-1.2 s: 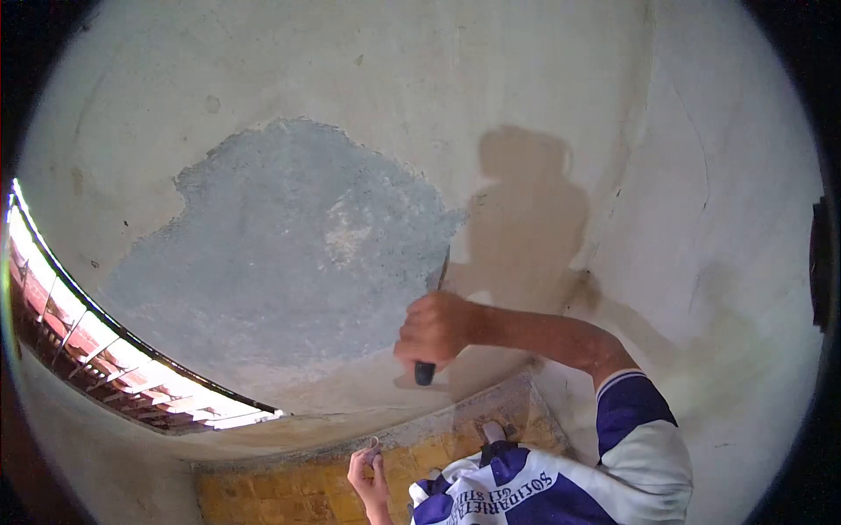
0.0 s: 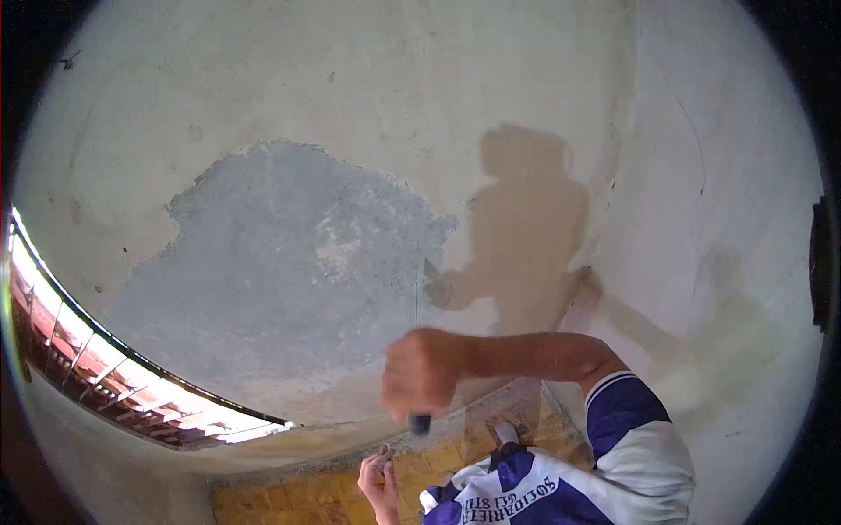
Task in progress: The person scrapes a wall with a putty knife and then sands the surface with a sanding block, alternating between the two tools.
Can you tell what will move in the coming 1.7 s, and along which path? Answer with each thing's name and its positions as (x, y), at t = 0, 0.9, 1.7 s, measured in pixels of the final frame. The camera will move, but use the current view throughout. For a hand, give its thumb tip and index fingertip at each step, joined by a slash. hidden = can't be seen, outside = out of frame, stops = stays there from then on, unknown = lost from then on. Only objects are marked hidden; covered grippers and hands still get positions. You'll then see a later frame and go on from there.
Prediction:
putty knife with black handle: (418, 349) (416, 317) (448, 324)
right hand: (395, 391)/(403, 379) (386, 370)/(391, 363) (412, 360)/(433, 365)

